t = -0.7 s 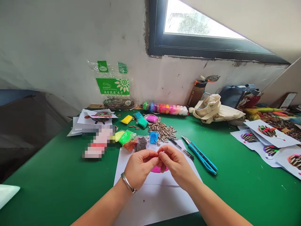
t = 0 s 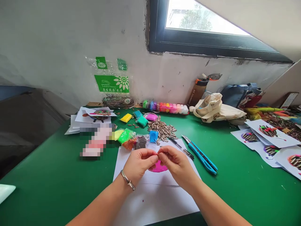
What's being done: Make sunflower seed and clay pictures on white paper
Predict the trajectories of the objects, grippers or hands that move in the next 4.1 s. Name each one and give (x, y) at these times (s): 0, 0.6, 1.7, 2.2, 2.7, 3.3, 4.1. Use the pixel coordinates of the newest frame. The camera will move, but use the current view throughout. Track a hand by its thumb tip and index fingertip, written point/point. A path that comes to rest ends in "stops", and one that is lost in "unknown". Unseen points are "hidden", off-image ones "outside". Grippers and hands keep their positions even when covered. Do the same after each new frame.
small piece of orange clay: (158, 154) (157, 155) (155, 162) (152, 158) (154, 155) (155, 152) (154, 155)
left hand: (163, 156)/(160, 158) (161, 155)/(159, 161) (158, 163)/(156, 166) (151, 154)/(149, 157) (152, 153)/(149, 156) (151, 151)/(147, 155) (152, 153)/(150, 154)
right hand: (160, 156)/(157, 157) (160, 157)/(154, 156) (157, 165)/(154, 170) (158, 163)/(156, 167) (160, 151)/(161, 154) (164, 145)/(167, 151) (163, 147)/(160, 148)

